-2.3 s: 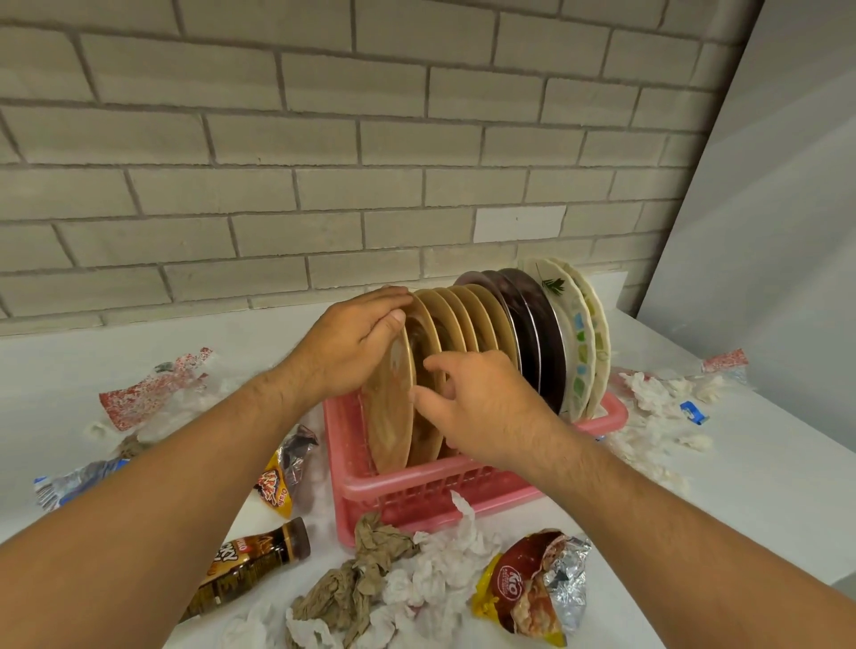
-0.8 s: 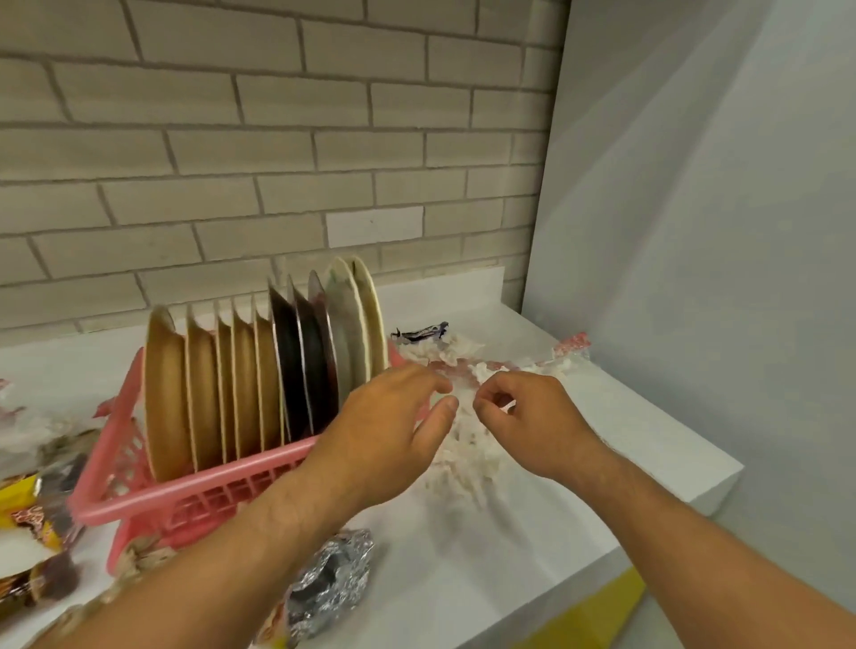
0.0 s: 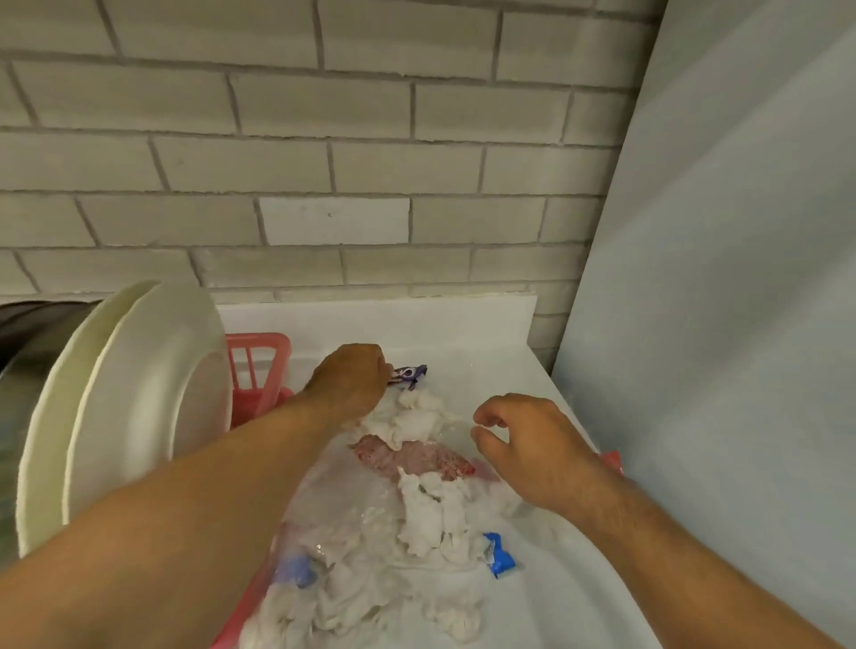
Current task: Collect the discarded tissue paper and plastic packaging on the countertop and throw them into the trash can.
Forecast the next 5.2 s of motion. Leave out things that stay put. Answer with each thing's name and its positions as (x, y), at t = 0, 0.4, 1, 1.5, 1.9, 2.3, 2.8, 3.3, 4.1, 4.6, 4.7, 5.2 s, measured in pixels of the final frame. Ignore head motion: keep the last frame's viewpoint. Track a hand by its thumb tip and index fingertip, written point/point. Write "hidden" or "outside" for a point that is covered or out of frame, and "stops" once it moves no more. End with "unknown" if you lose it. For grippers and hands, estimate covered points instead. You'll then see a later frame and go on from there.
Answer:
purple candy wrapper: (407, 375) (414, 362) (387, 362) (357, 362) hidden hidden hidden hidden hidden hidden hidden hidden
small white tissue scrap: (423, 403) (423, 403) (398, 409) (406, 414) (447, 362) (465, 387) (456, 396) (474, 389) hidden hidden hidden outside
crumpled white tissue: (379, 423) (379, 423) (379, 423) (379, 423) (379, 423) (372, 418) (370, 372) (397, 351) (210, 622) outside outside outside
left hand: (385, 360)/(379, 375) (394, 376)/(390, 385) (400, 325)/(374, 342) (388, 365)/(368, 353) (362, 356)/(355, 371) (367, 412)/(349, 417) (355, 359)/(375, 356) (404, 343)/(404, 360) (246, 568)/(255, 616) outside outside outside
right hand: (474, 422)/(469, 409) (483, 407)/(478, 397) (392, 418)/(397, 384) (406, 418)/(407, 409) (442, 350)/(440, 356) (477, 374)/(463, 371) (480, 378)/(449, 388) (449, 373)/(456, 384) (329, 585)/(332, 636) outside outside outside

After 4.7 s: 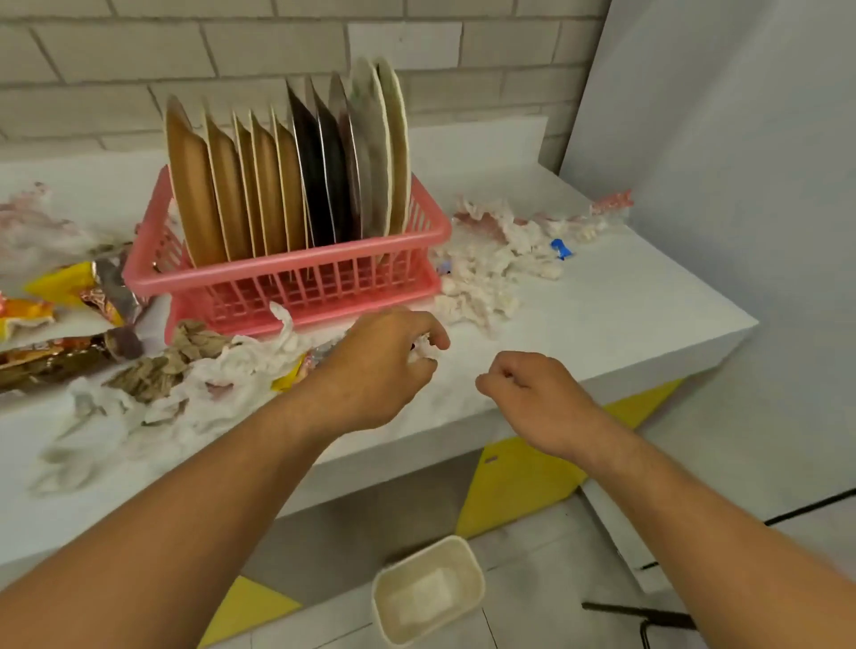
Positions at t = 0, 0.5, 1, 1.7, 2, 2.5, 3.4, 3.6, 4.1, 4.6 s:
small white tissue scrap: hidden (529, 602) (490, 599) (458, 595) (458, 595) (458, 595) hidden hidden hidden hidden
crumpled white tissue: (421, 349) (445, 579) (450, 591) (456, 606) (459, 611) (459, 611) hidden hidden hidden hidden
left hand: (436, 355)/(450, 341) (466, 572)/(444, 592) (420, 609)/(414, 617) (447, 593)/(442, 572) (456, 570)/(454, 571) (580, 484)/(553, 484) (572, 234)/(559, 251) (570, 224)/(561, 237) (561, 193)/(557, 202) (562, 173)/(558, 183)
right hand: (482, 373)/(500, 399) (512, 603)/(521, 606) (461, 603)/(459, 592) (471, 595)/(468, 568) (486, 590)/(486, 565) (589, 498)/(584, 485) (621, 281)/(615, 272) (621, 261)/(617, 257) (584, 231)/(580, 225) (556, 222)/(550, 219)

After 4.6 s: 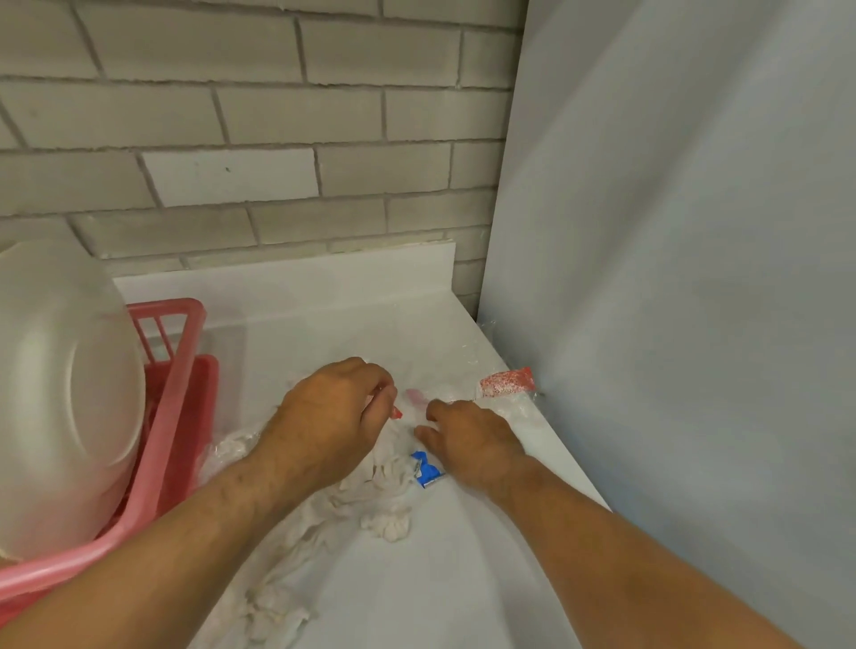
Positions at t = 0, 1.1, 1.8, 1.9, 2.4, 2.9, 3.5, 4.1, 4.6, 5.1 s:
small white tissue wad: hidden (549, 455) (431, 430) hidden hidden hidden hidden hidden hidden hidden
clear wrapper with red end: (507, 383) (494, 370) (331, 336) (315, 341) (271, 382) (240, 390) (125, 611) outside outside outside
flat crumpled white tissue: (345, 382) (345, 382) (345, 382) (345, 382) (339, 382) (353, 366) (349, 581) outside outside outside
left hand: (390, 383)/(393, 390) (477, 376)/(483, 347) (325, 334)/(354, 317) (307, 334)/(333, 346) (280, 375)/(250, 406) (240, 388)/(268, 392) (77, 589)/(158, 572) outside outside outside
right hand: (417, 420)/(421, 403) (529, 447)/(535, 453) (412, 428)/(409, 434) (399, 433)/(398, 431) (335, 394)/(350, 372) (362, 365)/(356, 351) (294, 623)/(295, 632) outside outside outside

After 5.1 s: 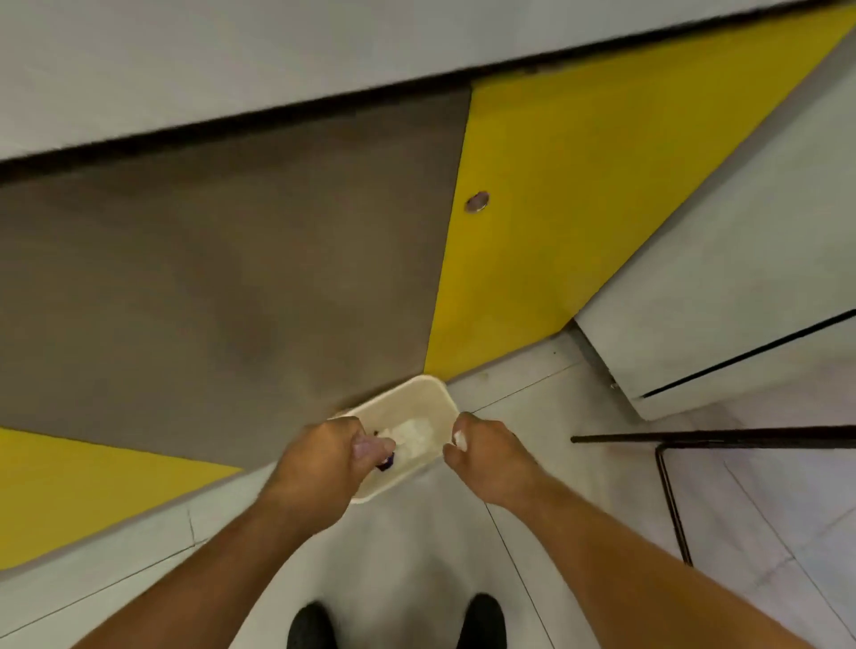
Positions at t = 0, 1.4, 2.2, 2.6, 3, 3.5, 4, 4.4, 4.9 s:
clear wrapper with red end: (373, 448) (528, 413) stops
left hand: (387, 437)/(360, 462) (562, 307)/(516, 345) unknown
right hand: (444, 443)/(454, 438) (557, 305)/(550, 312) unknown

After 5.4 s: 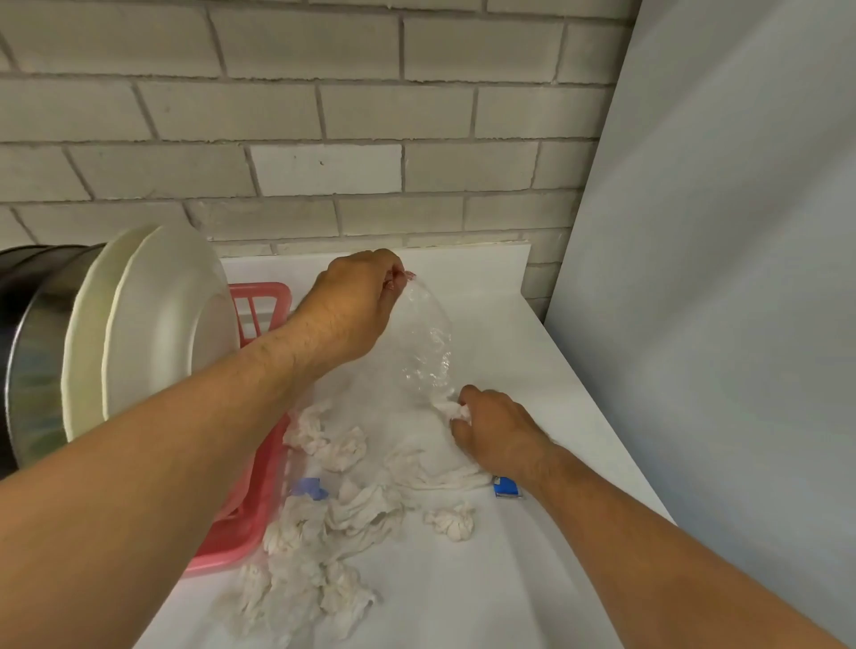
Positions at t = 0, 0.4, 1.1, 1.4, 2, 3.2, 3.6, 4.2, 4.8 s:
clear bag with red print: (417, 321) (400, 339) (240, 405) (98, 566) outside outside outside outside hidden
folded white tissue: (451, 408) (468, 379) (408, 455) (320, 604) outside outside outside hidden hidden
left hand: (400, 269)/(402, 267) (413, 316)/(386, 283) (230, 422)/(237, 428) (57, 560)/(122, 559) outside outside outside outside unknown
right hand: (455, 416)/(460, 408) (486, 378)/(460, 364) (357, 465)/(370, 492) outside outside outside outside outside outside

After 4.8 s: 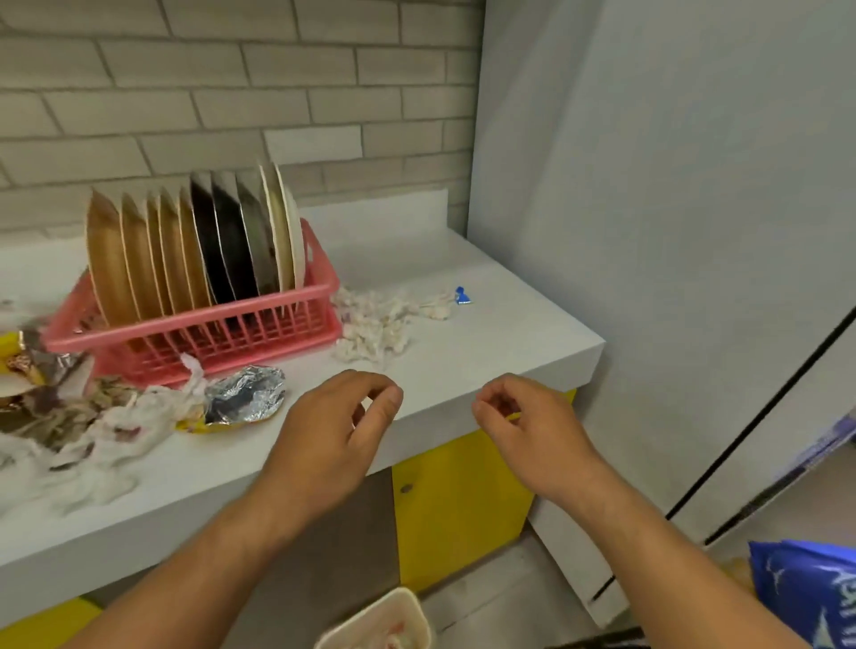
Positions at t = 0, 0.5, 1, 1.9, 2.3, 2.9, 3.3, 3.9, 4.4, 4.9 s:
blue candy wrapper: (461, 296) (461, 296) (461, 296) (482, 267) (460, 293) hidden hidden hidden hidden hidden
long crumpled white tissue: (425, 304) (425, 304) (425, 304) (445, 298) (434, 230) (398, 232) (383, 241) hidden hidden hidden
white tissue ball: (439, 312) (439, 312) (439, 312) (439, 312) (445, 303) (440, 293) (435, 302) (426, 319) (417, 334) (417, 367)
left hand: (397, 393)/(401, 402) (362, 309)/(370, 311) (405, 274)/(407, 268) (441, 292)/(439, 293) (422, 234)/(438, 224) (381, 219)/(404, 217) (383, 230)/(389, 235) (370, 250)/(367, 271) (326, 293)/(326, 318) (325, 333)/(304, 378)
right hand: (478, 404)/(475, 408) (453, 328)/(450, 324) (467, 305)/(467, 306) (489, 270)/(472, 268) (435, 296)/(439, 290) (446, 283)/(433, 292) (409, 279)/(423, 304) (397, 335)/(408, 340) (401, 333)/(407, 333) (380, 360)/(405, 379)

